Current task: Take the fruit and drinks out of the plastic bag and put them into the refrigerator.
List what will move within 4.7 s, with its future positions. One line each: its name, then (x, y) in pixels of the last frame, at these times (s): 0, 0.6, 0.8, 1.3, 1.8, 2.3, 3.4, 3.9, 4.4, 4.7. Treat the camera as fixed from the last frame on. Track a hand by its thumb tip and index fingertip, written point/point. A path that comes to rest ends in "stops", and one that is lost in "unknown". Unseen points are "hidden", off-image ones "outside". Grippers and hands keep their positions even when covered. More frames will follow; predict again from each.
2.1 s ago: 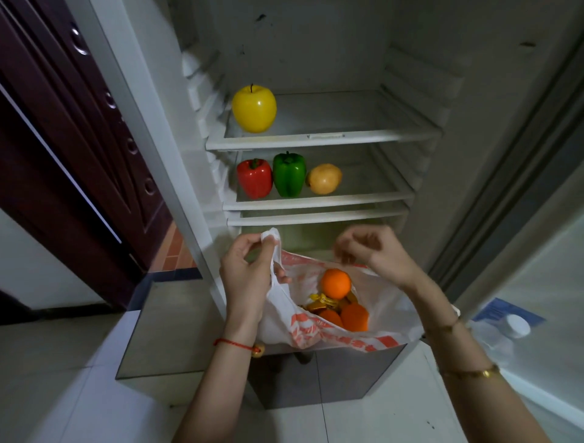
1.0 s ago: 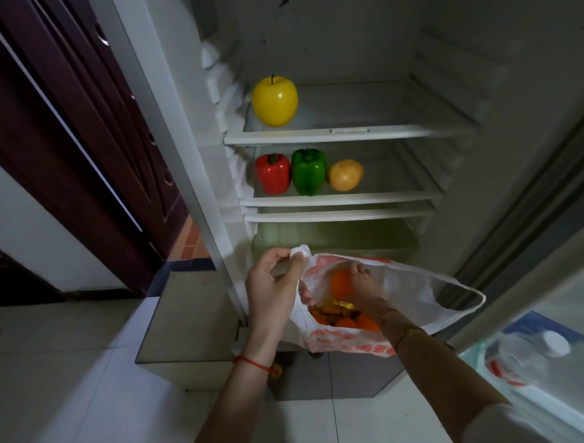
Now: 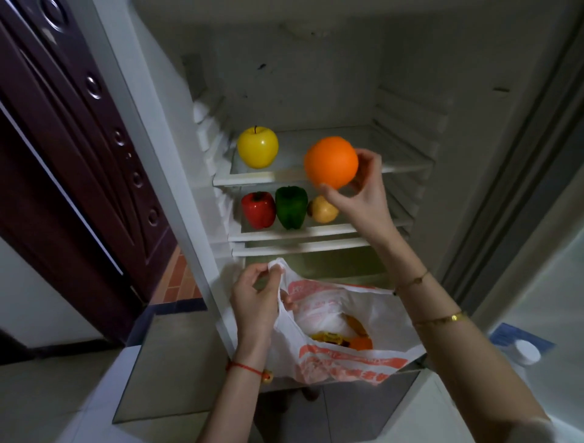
white plastic bag with red print: (339, 331) (338, 321) (337, 320) (335, 324) (342, 335) (372, 340) (354, 341) (350, 336) (342, 347) (358, 340)
large orange: (331, 163) (302, 130) (300, 139) (306, 147) stops
small orange: (338, 355) (338, 355) (338, 355) (338, 355) (338, 355) (338, 355) (365, 158) (345, 146) stops
left hand: (278, 266)/(277, 270) (270, 258)/(271, 263) (271, 256)/(272, 259) (272, 261)/(273, 264) (283, 272)/(281, 275) (299, 303)/(301, 306) (287, 272)/(287, 274) (283, 269)/(281, 272) (285, 281)/(284, 283) (288, 296)/(288, 299)
right hand: (322, 188)/(351, 155) (294, 150)/(309, 102) (294, 156)/(304, 116) (308, 160)/(344, 118) (330, 270)/(331, 275) (343, 364)/(337, 344) (353, 175)/(381, 147) (333, 159)/(364, 139) (338, 294)/(340, 308) (316, 361)/(322, 347)

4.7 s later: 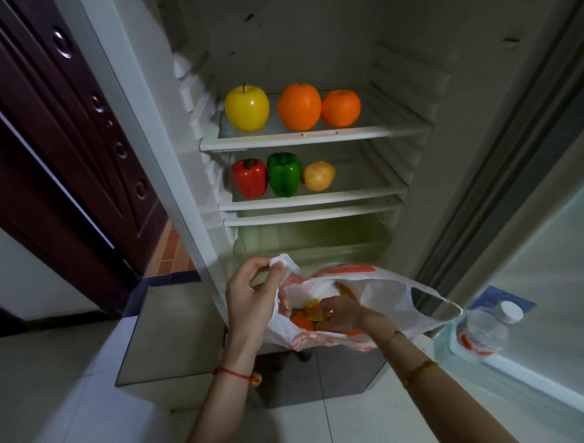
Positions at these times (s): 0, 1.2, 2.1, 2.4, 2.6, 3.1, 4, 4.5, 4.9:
white plastic bag with red print: (351, 303) (336, 311) (351, 300) (347, 301) (343, 304) (357, 309) (339, 316) (347, 304) (348, 300)
large orange: (302, 321) (326, 256) (382, 86) (388, 82) stops
large orange: (351, 313) (351, 313) (351, 313) (351, 313) (351, 313) (350, 326) (341, 267) (392, 149) (399, 106)
left hand: (281, 263)/(281, 265) (281, 244)/(281, 247) (283, 230)/(285, 235) (281, 232)/(282, 235) (282, 236)/(282, 240) (296, 268)/(296, 271) (288, 247)/(286, 250) (287, 233)/(289, 238) (287, 228)/(289, 231)
right hand: (310, 325)/(315, 312) (331, 276)/(333, 237) (384, 76)/(390, 103) (407, 94)/(403, 113) (388, 158)/(385, 163) (344, 319)/(342, 288) (344, 278)/(348, 254) (378, 173)/(411, 142) (382, 124)/(423, 99)

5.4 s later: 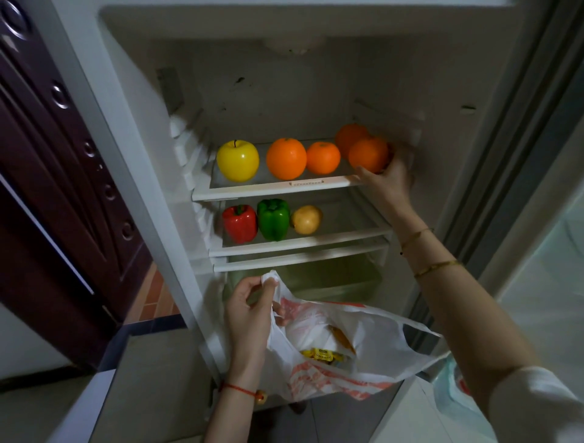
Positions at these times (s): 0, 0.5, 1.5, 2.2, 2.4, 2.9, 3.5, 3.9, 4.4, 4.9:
white plastic bag with red print: (342, 349) (335, 359) (335, 349) (333, 350) (336, 351) (335, 352) (331, 353) (350, 360) (357, 373) (382, 389)
bunch of yellow snack packets: (321, 354) (321, 354) (294, 370) (296, 377) (298, 375) (298, 375) (298, 363) (311, 350) (460, 334) (545, 399)
left hand: (271, 280)/(272, 283) (274, 305)/(274, 309) (260, 318)/(262, 326) (258, 323)/(260, 330) (261, 321)/(263, 328) (264, 321)/(266, 326) (265, 316)/(267, 321) (279, 307)/(278, 311) (329, 298)/(325, 298) (361, 305)/(356, 303)
right hand: (353, 164)/(380, 148) (345, 283)/(347, 307) (301, 364)/(302, 354) (288, 388)/(295, 359) (285, 385)/(296, 360) (291, 385)/(303, 360) (296, 370)/(301, 360) (310, 376)/(321, 355) (441, 359)/(454, 341) (528, 414)/(549, 432)

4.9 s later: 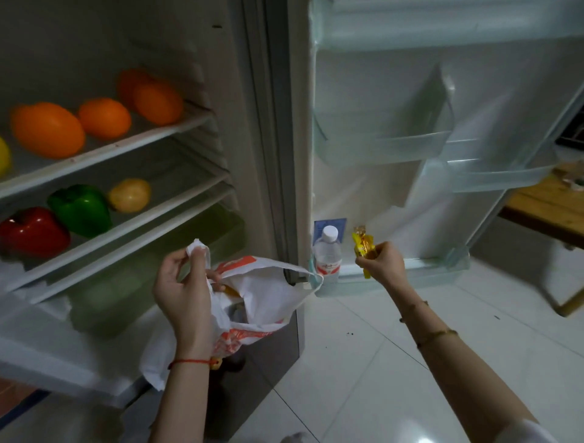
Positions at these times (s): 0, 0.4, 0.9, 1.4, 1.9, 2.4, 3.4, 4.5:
white plastic bag with red print: (246, 306) (247, 302) (236, 303) (221, 303) (185, 300) (195, 294) (212, 295) (246, 311)
bunch of yellow snack packets: (363, 247) (347, 270) (352, 273) stops
gold and blue snack packets: (232, 296) (232, 296) (232, 296) (223, 290) (224, 286) (225, 310) (220, 325) (374, 248)
left hand: (201, 248)/(199, 249) (195, 252)/(195, 255) (180, 255)/(181, 258) (140, 277)/(140, 279) (121, 293)/(124, 297) (131, 294)/(134, 300) (142, 299)/(146, 305) (195, 263)/(194, 268)
right hand: (358, 262)/(369, 265) (340, 278)/(360, 278) (352, 238)/(354, 244) (231, 302)/(223, 296) (223, 284)/(220, 281) (218, 308)/(217, 302) (233, 325)/(218, 312) (365, 252)/(369, 258)

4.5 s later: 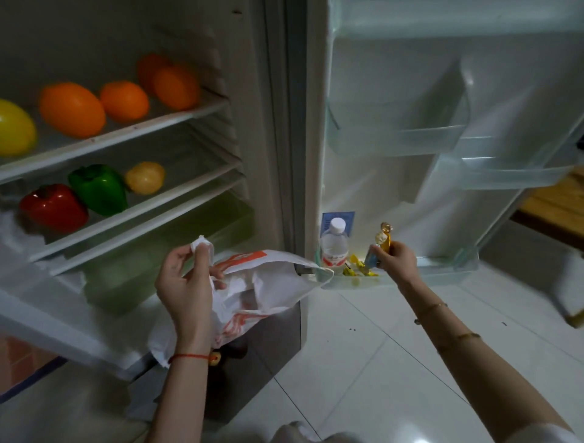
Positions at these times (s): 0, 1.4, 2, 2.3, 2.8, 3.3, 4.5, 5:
white plastic bag with red print: (251, 294) (220, 295) (215, 289) (221, 284) (238, 281) (285, 300) (260, 314) (193, 318)
gold and blue snack packets: (381, 243) (353, 264) stops
small golden snack packet: hidden (204, 338) (200, 336) (204, 323) (284, 258) (372, 245) (354, 265) (354, 265)
left hand: (204, 245)/(204, 249) (146, 306)/(151, 310) (136, 301)/(144, 308) (138, 286)/(145, 288) (200, 230)/(200, 232) (241, 229)/(239, 230) (170, 231)/(172, 235) (34, 307)/(49, 310)
right hand: (371, 246)/(375, 252) (220, 326)/(219, 315) (189, 344)/(191, 335) (208, 324)/(212, 322) (293, 272)/(292, 267) (373, 257)/(376, 265) (308, 294)/(321, 294) (259, 277)/(275, 275)

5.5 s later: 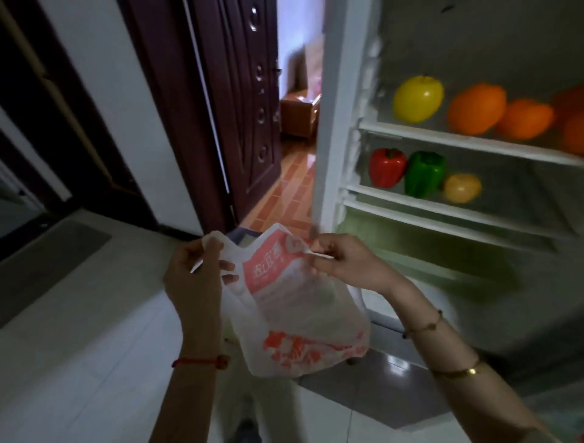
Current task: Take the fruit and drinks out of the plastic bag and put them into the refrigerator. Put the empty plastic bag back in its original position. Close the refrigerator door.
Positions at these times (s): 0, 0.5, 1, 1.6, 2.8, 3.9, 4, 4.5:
white plastic bag with red print: (297, 306) (218, 274) (244, 244) (266, 259) (275, 289) (275, 289) (275, 289) hidden
left hand: (210, 239)/(212, 245) (180, 208)/(181, 215) (227, 225)/(223, 223) (256, 263)/(256, 255) (250, 252)/(261, 235) outside outside unknown
right hand: (304, 258)/(322, 268) (241, 212)/(239, 218) (259, 222)/(258, 226) (283, 246)/(288, 241) (303, 305)/(327, 292) unknown

